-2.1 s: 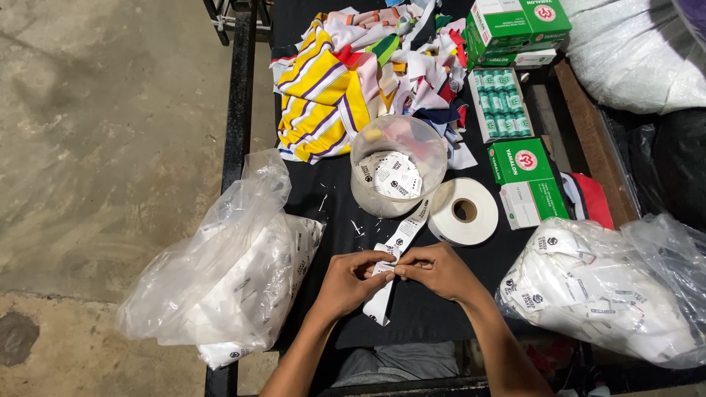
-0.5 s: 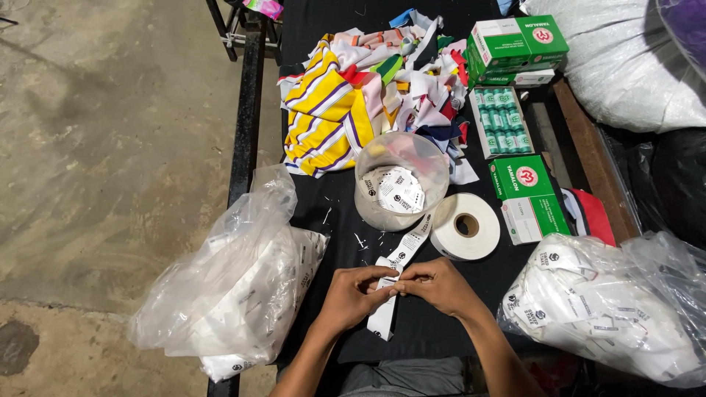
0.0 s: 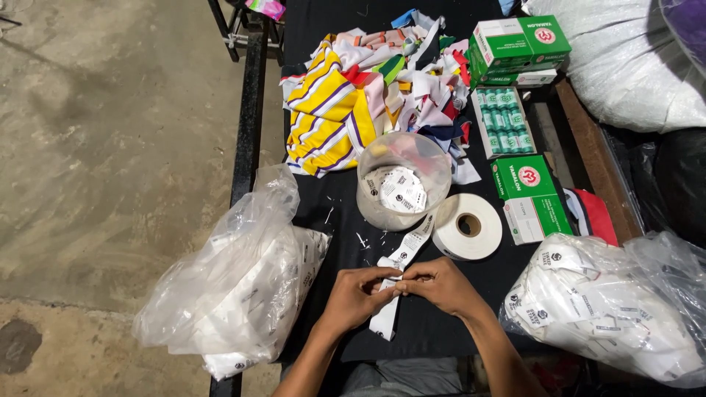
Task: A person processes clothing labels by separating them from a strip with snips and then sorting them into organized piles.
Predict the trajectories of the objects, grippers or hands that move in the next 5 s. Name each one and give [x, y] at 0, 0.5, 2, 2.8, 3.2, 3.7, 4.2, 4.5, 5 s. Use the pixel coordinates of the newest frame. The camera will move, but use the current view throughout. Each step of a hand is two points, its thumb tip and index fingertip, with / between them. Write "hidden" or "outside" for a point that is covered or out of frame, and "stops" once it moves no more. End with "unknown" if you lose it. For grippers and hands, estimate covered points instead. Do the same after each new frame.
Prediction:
red and green thread snips: [422, 279] [428, 284] [426, 284] [440, 291] [438, 296] [446, 311] [461, 314] stops
stack of cut white labels: [386, 310] [385, 309] [384, 310] [384, 306] [375, 292] [382, 295] [381, 287] [385, 287] [387, 285]
left hand: [400, 291]/[401, 274] [400, 292]/[401, 272] [399, 292]/[401, 273] [397, 290]/[396, 267] [377, 268]/[370, 256] [381, 270]/[378, 265] [373, 265]/[373, 257] [368, 258]/[372, 248] [363, 254]/[369, 243]
right hand: [396, 285]/[396, 288] [400, 284]/[401, 289] [397, 282]/[401, 291] [413, 288]/[409, 287] [408, 295]/[410, 282] [409, 283]/[411, 287] [388, 291]/[386, 293] [391, 291]/[380, 287] [397, 288]/[381, 277]

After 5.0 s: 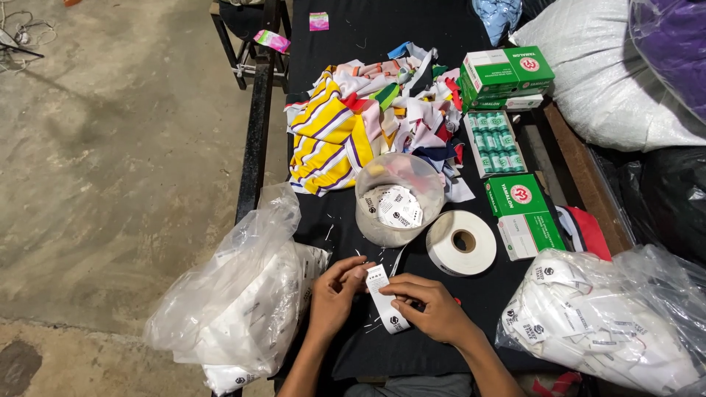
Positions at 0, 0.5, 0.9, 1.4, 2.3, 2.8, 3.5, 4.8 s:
white printed label strip: [396, 262] [397, 262] [391, 273] [393, 271] [394, 272] [391, 270] [392, 269] [423, 282]
stack of cut white labels: [385, 299] [387, 297] [429, 218] [381, 207] [392, 207] [398, 207] stops
left hand: [362, 269]/[367, 259] [355, 266]/[361, 260] [374, 279]/[380, 268] [379, 280]/[379, 284] [377, 279]/[378, 283] [372, 277]/[374, 270] [380, 288]/[381, 283] [413, 307]/[410, 296]
right hand: [395, 303]/[379, 292] [396, 301]/[382, 290] [436, 229]/[436, 200] [391, 211]/[369, 199] [398, 213]/[391, 229] [424, 248]/[413, 247] [400, 280]/[390, 261] [434, 262]/[440, 230]

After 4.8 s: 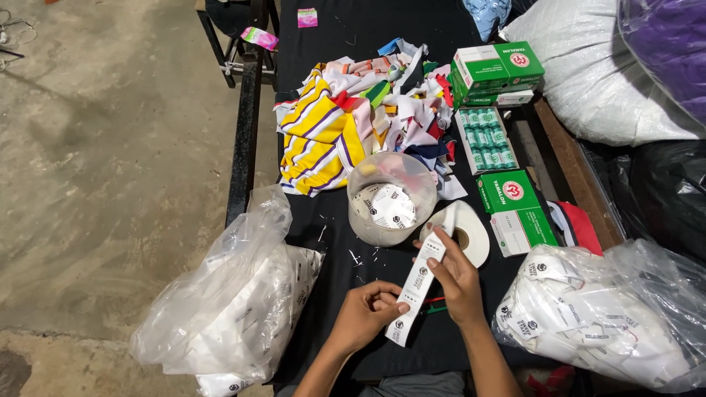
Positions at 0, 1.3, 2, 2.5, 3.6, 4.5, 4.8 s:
red and green thread snips: [432, 304] [432, 304] [423, 326] [418, 303] [414, 294] [414, 292] [408, 290]
white printed label strip: [418, 281] [411, 285] [407, 259] stops
left hand: [408, 307]/[405, 296] [393, 333]/[374, 325] [375, 297]/[352, 299] [380, 293]/[383, 276] [384, 299]/[383, 285] stops
right hand: [429, 261]/[434, 229] [430, 245]/[423, 229] [411, 326]/[406, 307] [416, 294]/[400, 286] [400, 296]/[388, 294] [404, 299]/[388, 289] [400, 294]/[388, 288]

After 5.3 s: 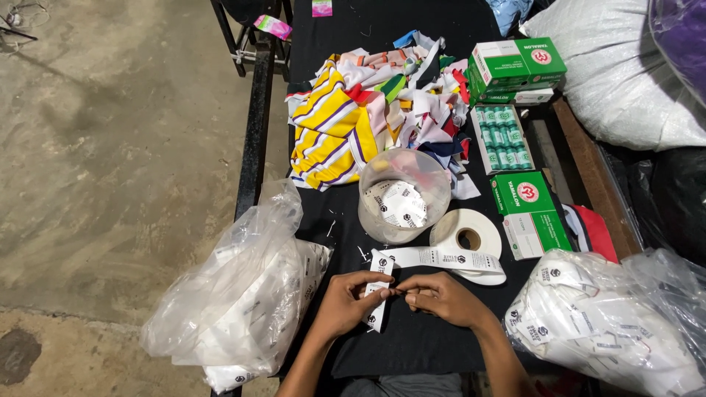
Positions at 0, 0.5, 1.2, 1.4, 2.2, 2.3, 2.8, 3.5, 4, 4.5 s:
left hand: [390, 292]/[392, 282] [390, 293]/[392, 281] [389, 291]/[391, 282] [390, 292]/[392, 281] [391, 300]/[394, 287] [391, 299]/[395, 285] [393, 302]/[397, 286] [395, 307]/[399, 289] stops

